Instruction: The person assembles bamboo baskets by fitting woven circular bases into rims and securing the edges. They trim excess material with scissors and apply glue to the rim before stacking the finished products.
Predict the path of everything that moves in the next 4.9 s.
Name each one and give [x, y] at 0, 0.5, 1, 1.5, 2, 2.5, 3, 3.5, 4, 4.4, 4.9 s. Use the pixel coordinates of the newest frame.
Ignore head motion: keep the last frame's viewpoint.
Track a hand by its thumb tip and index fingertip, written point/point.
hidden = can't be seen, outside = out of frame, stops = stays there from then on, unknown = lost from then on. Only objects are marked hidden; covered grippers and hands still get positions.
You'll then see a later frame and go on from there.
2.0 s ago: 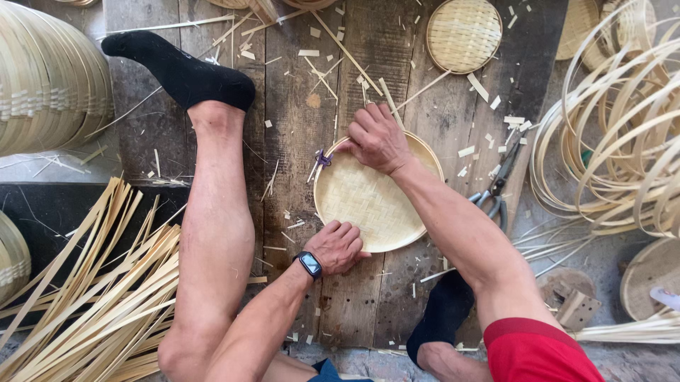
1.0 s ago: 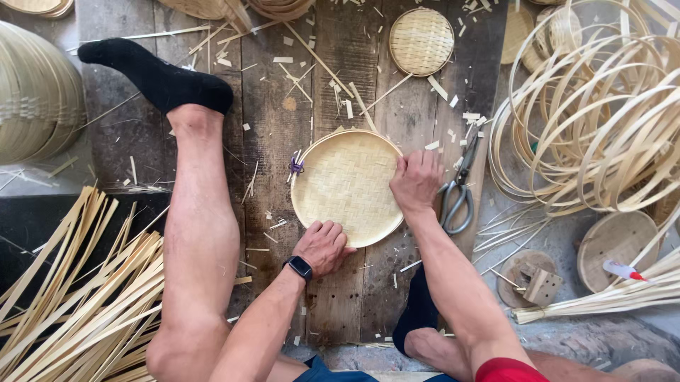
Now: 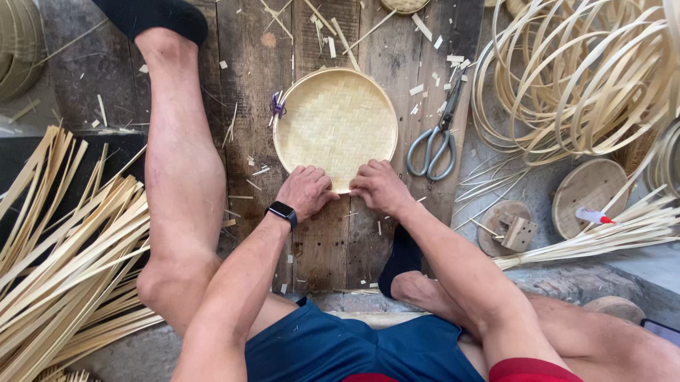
round woven bamboo tray with rim: [335, 129] [334, 127] [336, 125] [340, 123] [337, 121] [337, 122] [344, 118] [347, 124] [347, 124] [349, 117] [368, 119]
left hand: [337, 196]/[324, 188] [336, 193]/[322, 189] [332, 195]/[320, 188] [323, 188]/[325, 182] [323, 185]/[322, 183] [324, 188]/[324, 187] [304, 175]/[294, 177] [308, 168]/[300, 178] [309, 169]/[301, 177] [310, 164]/[301, 174] [345, 177]/[333, 159]
right hand: [353, 194]/[353, 187] [351, 190]/[354, 185] [349, 190]/[350, 189] [340, 188]/[339, 182] [343, 183]/[342, 187] [345, 188]/[347, 184] [335, 196]/[343, 186] [326, 189]/[330, 181] [315, 179]/[317, 180] [328, 183]/[340, 181] [367, 178]/[368, 177]

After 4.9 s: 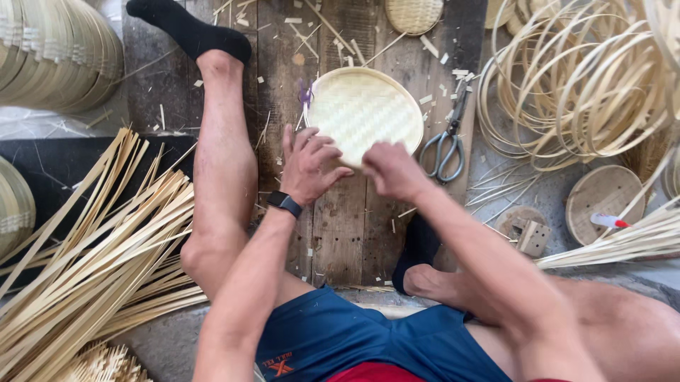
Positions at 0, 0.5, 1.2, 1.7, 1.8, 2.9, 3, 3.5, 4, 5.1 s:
round woven bamboo tray with rim: [363, 117] [418, 156] [328, 129] [323, 128] [324, 129] [333, 134] [335, 131] [337, 128] [331, 131] [326, 138]
purple clip: [306, 95] [306, 95] [306, 95] [306, 95] [306, 95] [306, 95] [306, 95] [306, 95] [306, 95] [404, 114]
left hand: [346, 166]/[334, 149] [400, 193]/[392, 179] [352, 180]/[342, 181] [324, 173]/[328, 170] [342, 182]/[343, 177] [356, 184]/[350, 180] [357, 183]/[349, 180] [344, 183]/[340, 181] [317, 186]/[322, 179] [357, 186]/[347, 185]
right hand: [367, 171]/[367, 170] [433, 190]/[459, 176] [369, 158]/[377, 168] [383, 152]/[391, 150] [372, 160]/[376, 151] [374, 172]/[377, 162] [374, 172]/[377, 160] [357, 179]/[368, 172] [387, 160]/[392, 159] [371, 161]/[382, 165]

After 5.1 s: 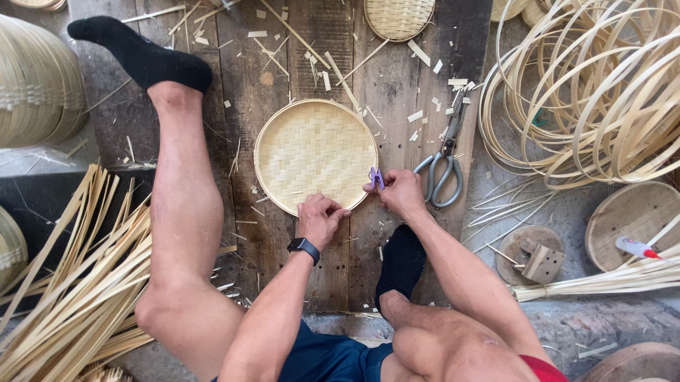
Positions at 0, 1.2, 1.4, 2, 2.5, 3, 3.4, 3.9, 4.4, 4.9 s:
round woven bamboo tray with rim: [316, 158] [330, 160] [328, 149] [341, 169] [336, 176] [353, 163] [347, 141] [353, 137] [350, 139] [351, 144]
left hand: [349, 212]/[339, 211] [284, 190]/[277, 185] [306, 197]/[292, 182] [282, 194]/[269, 184] [277, 184]/[263, 175] [305, 204]/[292, 189] [318, 199]/[315, 191] [331, 199]/[325, 187] [334, 206]/[325, 199] [337, 202]/[328, 192]
right hand: [364, 187]/[378, 190] [379, 184]/[389, 171] [381, 189]/[386, 189] [388, 198]/[404, 175] [372, 201]/[387, 177] [347, 230]/[342, 216] [357, 209]/[359, 197] [343, 204]/[353, 195] [351, 212]/[363, 203] [366, 205]/[377, 199]

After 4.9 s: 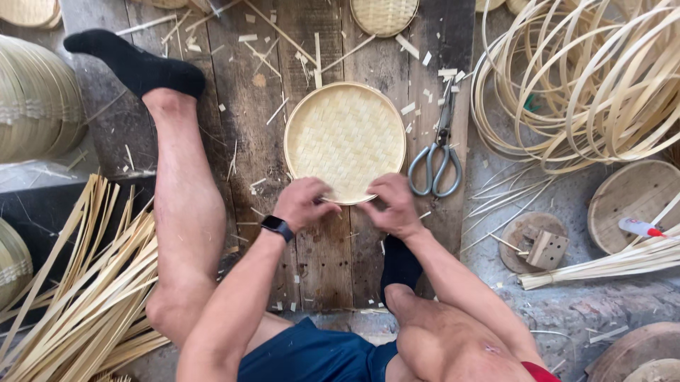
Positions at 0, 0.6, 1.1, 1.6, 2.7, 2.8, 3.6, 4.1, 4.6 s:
round woven bamboo tray with rim: [345, 142] [346, 147] [337, 147] [305, 129] [356, 148] [359, 150] [315, 142] [319, 147] [353, 165]
purple clip: [367, 158] [367, 158] [388, 204] [421, 190] stops
small glue bottle with red cap: [640, 227] [640, 227] [640, 227] [640, 227] [384, 191] [381, 191] [532, 187] [628, 224] [667, 219]
left hand: [335, 201]/[326, 191] [303, 183]/[299, 183] [302, 195]/[296, 185] [318, 193]/[303, 174] [327, 197]/[324, 188] [329, 197]/[326, 188] [323, 200]/[318, 191] [312, 195]/[304, 204] [322, 212]/[320, 202]
right hand: [364, 201]/[374, 195] [387, 208]/[405, 182] [378, 210]/[374, 198] [588, 226]/[617, 238] [375, 197]/[377, 176] [373, 197]/[375, 179] [508, 193]/[530, 190] [613, 214]/[639, 227] [440, 183]/[451, 151]

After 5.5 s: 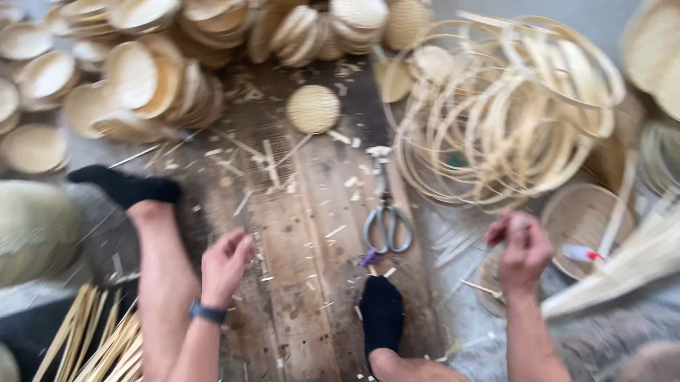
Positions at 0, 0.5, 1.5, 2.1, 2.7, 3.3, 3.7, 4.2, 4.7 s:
purple clip: [370, 257] [370, 257] [370, 257] [370, 257] [370, 257] [366, 265] [364, 271] [361, 279] [352, 215]
round woven bamboo base: hidden outside [32, 217] [301, 236] [291, 238] [293, 244] [294, 243] [296, 243] [301, 245]
curved bamboo rim hoop: hidden hidden [564, 62] [583, 77] [315, 323] [296, 300] [295, 296] [298, 297] [303, 300]
left hand: [247, 241]/[242, 232] [16, 208]/outside [64, 232]/[42, 219] [305, 304]/[316, 284] [253, 209]/[259, 192] [276, 204]/[276, 192] [278, 201]/[278, 195] [277, 200]/[278, 194] [278, 207]/[288, 193]
right hand: [517, 222]/[504, 220] [351, 319]/[349, 314] [383, 272]/[383, 270] [567, 103]/[564, 100] [379, 246]/[380, 230] [346, 237]/[340, 209] [345, 236]/[340, 210] [370, 284]/[360, 271] [353, 221]/[344, 205]

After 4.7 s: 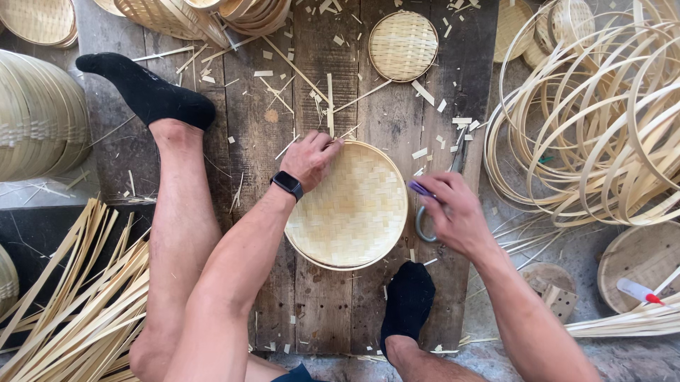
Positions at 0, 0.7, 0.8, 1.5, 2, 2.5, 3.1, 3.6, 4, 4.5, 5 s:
purple clip: [421, 189] [361, 173] [353, 171] [291, 154] stops
curved bamboo rim hoop: [345, 270] [347, 265] [345, 264] [338, 268] [339, 259] [345, 266] [334, 260] [340, 257] [341, 257] [342, 254] [338, 248]
left hand: [325, 153]/[340, 139] [331, 154]/[339, 145] [332, 153]/[340, 143] [315, 262]/[309, 251] [316, 251]/[310, 243] [323, 258]/[312, 244] [321, 252]/[312, 248] [326, 253]/[316, 248] [333, 256]/[324, 247] [339, 256]/[324, 249] [343, 256]/[330, 250]
right hand: [424, 199]/[417, 178] [365, 146]/[362, 140] [361, 147]/[355, 129] [365, 261]/[370, 256] [367, 255]/[364, 251] [365, 262]/[367, 244] [355, 257]/[352, 249] [358, 255]/[365, 242] [374, 250]/[367, 247] [365, 160]/[382, 152] [315, 145]/[340, 141]

